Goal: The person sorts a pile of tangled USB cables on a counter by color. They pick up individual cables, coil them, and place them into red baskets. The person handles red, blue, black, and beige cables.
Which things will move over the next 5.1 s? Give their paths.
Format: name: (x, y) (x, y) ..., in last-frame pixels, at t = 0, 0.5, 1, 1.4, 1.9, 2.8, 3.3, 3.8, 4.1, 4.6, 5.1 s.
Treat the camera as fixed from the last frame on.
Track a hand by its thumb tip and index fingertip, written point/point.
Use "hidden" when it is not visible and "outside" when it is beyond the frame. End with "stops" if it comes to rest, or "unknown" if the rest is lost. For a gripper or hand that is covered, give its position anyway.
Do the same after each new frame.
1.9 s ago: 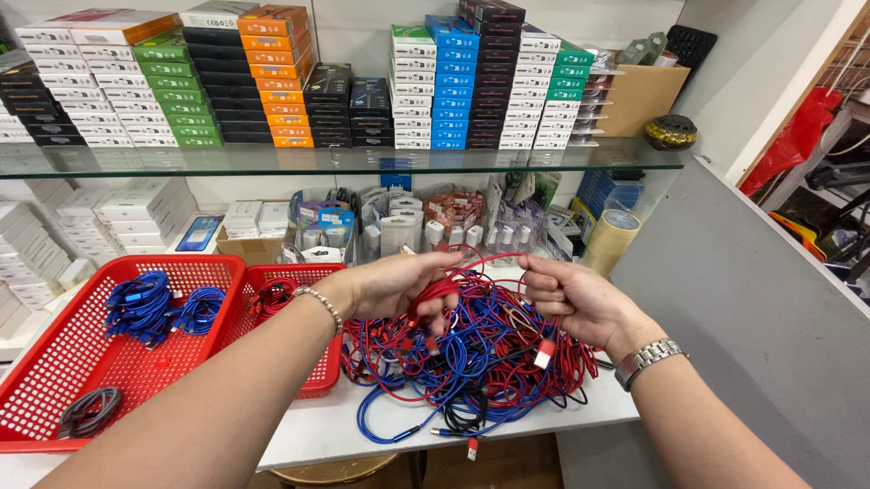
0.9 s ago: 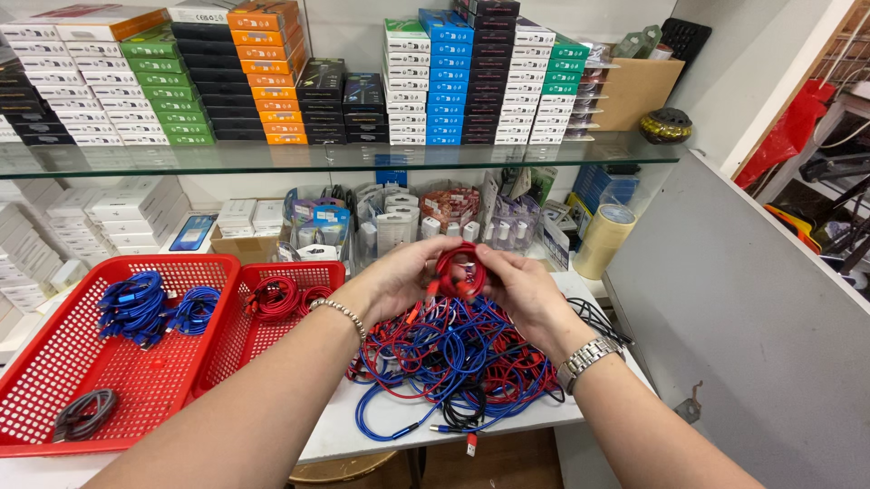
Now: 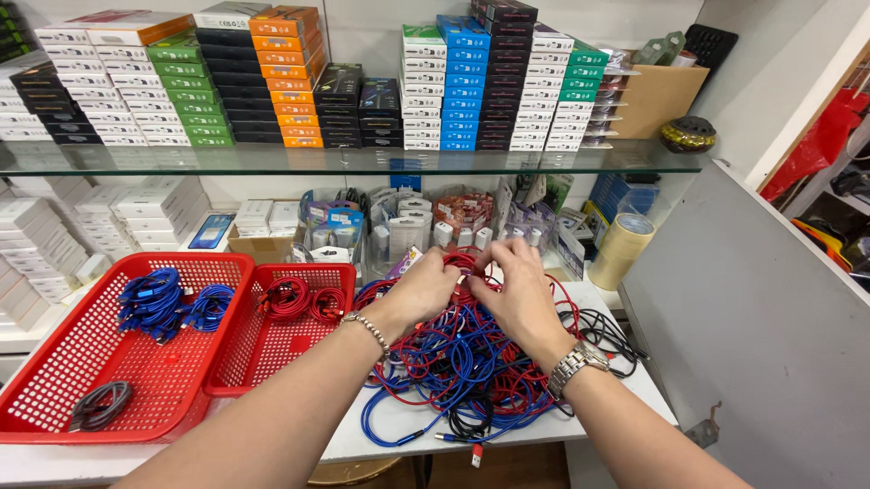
red USB cable: (459, 269) (445, 289) (370, 275) (320, 278) (316, 287) (330, 295) stops
blue USB cable: hidden hidden hidden hidden hidden (485, 305) (499, 235) (580, 188) (500, 197) (474, 223) (469, 195)
left hand: (453, 268)/(445, 266) (437, 284)/(441, 276) (352, 284)/(348, 279) (317, 298)/(316, 298) (319, 307)/(319, 310) (473, 343)/(462, 327) (463, 254)/(459, 270) (517, 271)/(527, 287) (487, 183)/(510, 199) (470, 276)/(466, 262) (484, 148)/(500, 152)
right hand: (473, 280)/(483, 268) (466, 279)/(452, 283) (387, 265)/(380, 261) (326, 264)/(331, 252) (325, 276)/(322, 270) (503, 306)/(512, 309) (539, 216)/(528, 224) (671, 139)/(653, 143) (576, 251)/(575, 237) (502, 191)/(488, 216) (539, 203)/(511, 211)

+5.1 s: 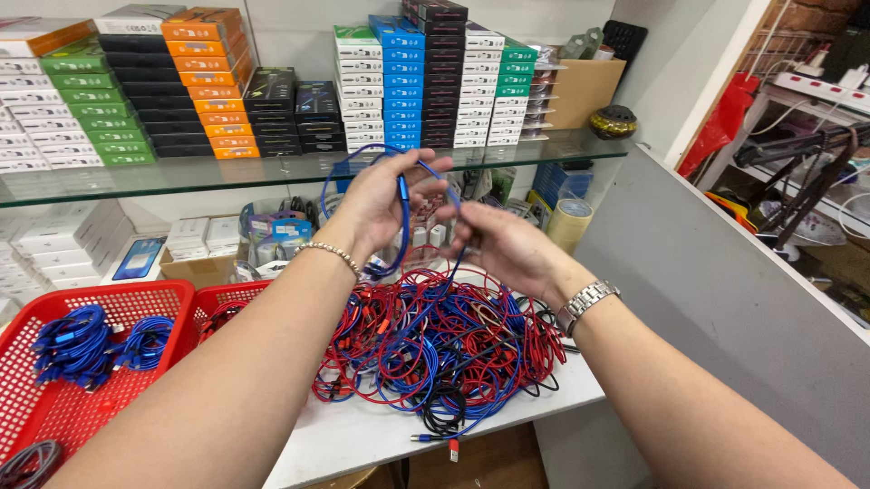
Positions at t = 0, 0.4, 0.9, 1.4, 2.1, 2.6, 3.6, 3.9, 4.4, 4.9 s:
blue USB cable: (402, 197) (505, 226) (493, 248) (476, 248) (442, 242) (434, 258) (463, 272) (448, 229) (480, 262) (440, 277)
left hand: (412, 150)/(428, 153) (465, 314)/(471, 302) (441, 247)/(461, 258) (459, 228)/(466, 250) (401, 205)/(420, 222) (440, 242)/(440, 266) (453, 253)/(458, 277) (434, 192)/(458, 196) (464, 221)/(472, 242) (444, 264)/(444, 290)
right hand: (469, 199)/(444, 209) (546, 167)/(523, 166) (546, 263)/(531, 272) (515, 266)/(501, 287) (498, 283)/(492, 299) (473, 247)/(463, 262) (542, 210)/(538, 219) (428, 314)/(406, 332) (498, 242)/(505, 261) (499, 256)/(491, 266)

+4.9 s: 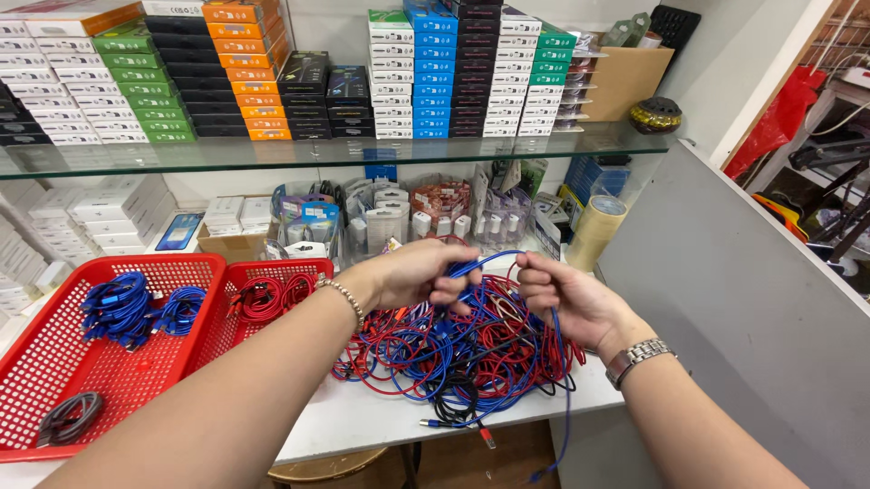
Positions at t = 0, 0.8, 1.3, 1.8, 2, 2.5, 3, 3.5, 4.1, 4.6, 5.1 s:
blue USB cable: (469, 269) (455, 271) (451, 296) (470, 282) (480, 282) (496, 264) (486, 285) (484, 286) (463, 289) (392, 279) (210, 278)
left hand: (474, 257)/(472, 283) (465, 229)/(463, 254) (460, 278)/(439, 306) (460, 234)/(466, 247) (470, 271)/(468, 281) (474, 256)/(480, 262) (472, 277)/(478, 283) (470, 281)/(467, 286) (460, 283)/(443, 278) (387, 269)/(381, 263) (183, 270)/(190, 277)
right hand: (531, 252)/(522, 262) (528, 263)/(514, 272) (478, 302)/(468, 313) (489, 270)/(476, 276) (496, 264)/(484, 273) (525, 262)/(509, 261) (507, 281)/(497, 279) (504, 281)/(482, 283) (475, 293)/(459, 283) (409, 279)/(403, 273) (228, 268)/(235, 260)

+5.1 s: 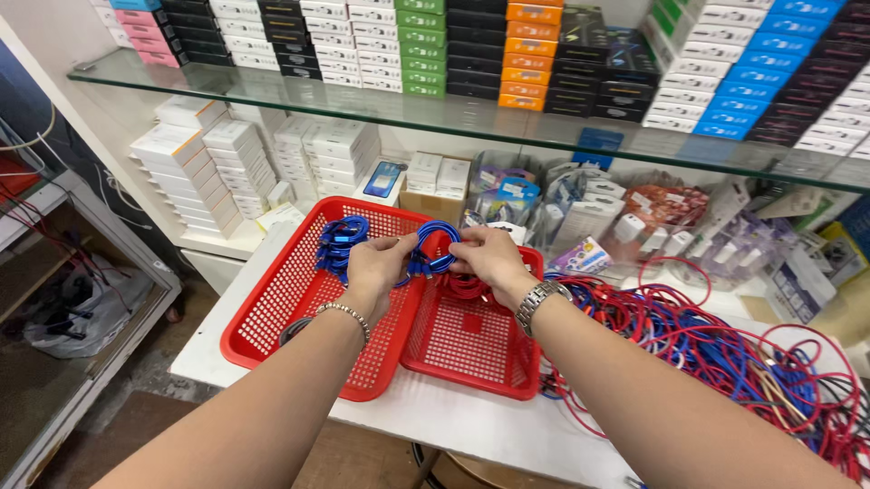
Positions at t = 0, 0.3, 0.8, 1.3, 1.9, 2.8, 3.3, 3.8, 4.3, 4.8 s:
blue USB cable: (434, 250) (389, 251) (391, 254) (397, 268) stops
beige USB cable: hidden hidden hidden hidden (773, 400) (744, 358) (798, 291) (803, 294) (675, 306) (774, 348)
left hand: (414, 236)/(415, 244) (374, 239)/(374, 241) (369, 232)/(358, 231) (567, 246)/(565, 248) (751, 334)/(745, 342) (763, 285)/(774, 283) (707, 330)/(704, 303) (732, 312)/(738, 326) (654, 271)/(665, 280) (681, 329)/(662, 352)
right hand: (452, 245)/(455, 235) (404, 239)/(406, 226) (409, 244)/(412, 231) (615, 292)/(614, 287) (780, 396)/(777, 388) (798, 392)/(795, 369) (795, 292)/(796, 301) outside outside outside

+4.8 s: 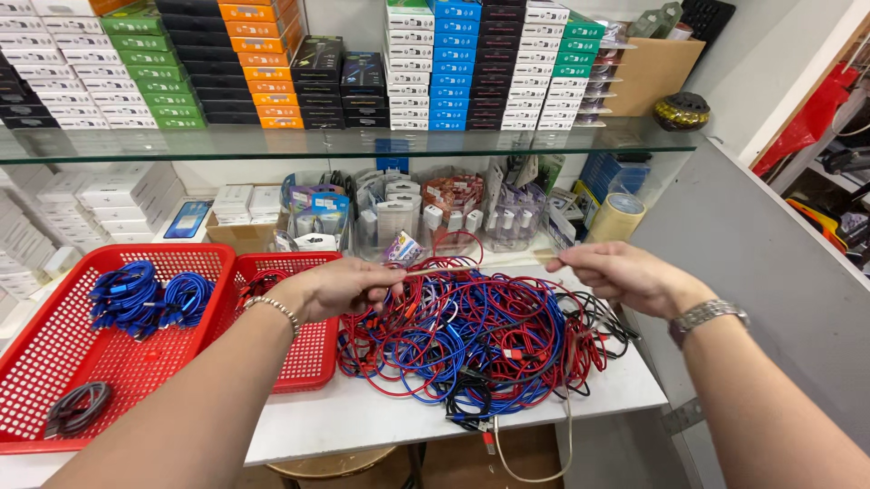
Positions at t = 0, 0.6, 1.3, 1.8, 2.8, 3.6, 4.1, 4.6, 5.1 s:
beige USB cable: (476, 269) (474, 276) (454, 261) (437, 279) (462, 283) (466, 256) (454, 297) (432, 239) (464, 280)
left hand: (404, 275)/(398, 297) (419, 286)/(407, 316) (449, 241)/(469, 247) (444, 194)/(466, 205) (489, 207)/(503, 222) (444, 210)/(458, 214) (464, 263)/(461, 290) (438, 192)/(442, 204) (465, 238)/(462, 259)
right hand: (564, 262)/(550, 275) (503, 269)/(496, 284) (529, 249)/(520, 264) (443, 325)/(424, 349) (456, 311)/(440, 328) (470, 295)/(471, 293) (491, 271)/(488, 275) (457, 311)/(456, 304) (495, 276)/(489, 275)

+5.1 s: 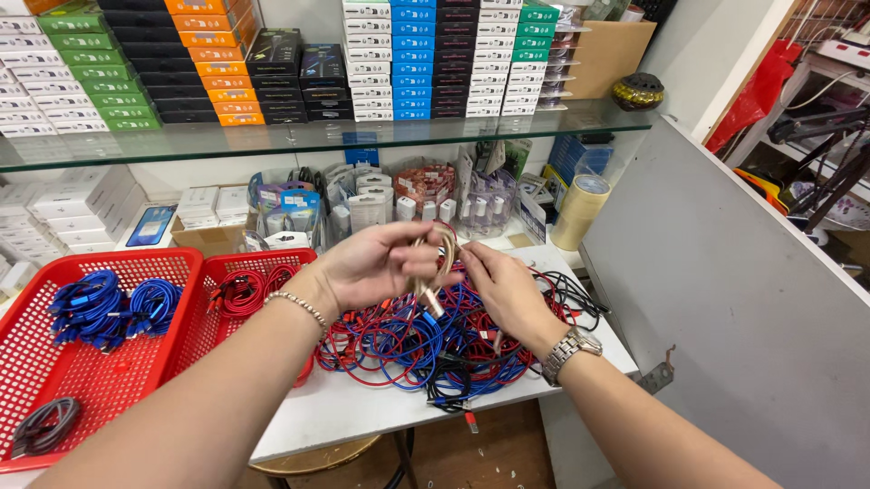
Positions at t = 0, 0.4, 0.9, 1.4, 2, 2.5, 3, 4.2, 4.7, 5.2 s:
beige USB cable: (435, 262) (426, 254) (446, 266) (462, 261) (450, 245) (330, 279) (129, 354) (43, 422) stops
left hand: (432, 220)/(429, 240) (429, 214)/(437, 230) (455, 237)/(464, 256) (448, 257)/(452, 255) (437, 235)/(450, 229) (317, 273)/(320, 265) (85, 368)/(88, 361) (192, 264)/(192, 267) (398, 249)/(393, 252) (498, 257)/(495, 254)
right hand: (465, 257)/(460, 257) (434, 277)/(437, 288) (468, 244)/(468, 244) (488, 261)/(495, 255) (484, 240)/(460, 244) (350, 264)/(352, 261) (132, 328)/(137, 325) (211, 262)/(210, 269) (431, 244)/(426, 243) (528, 285)/(531, 285)

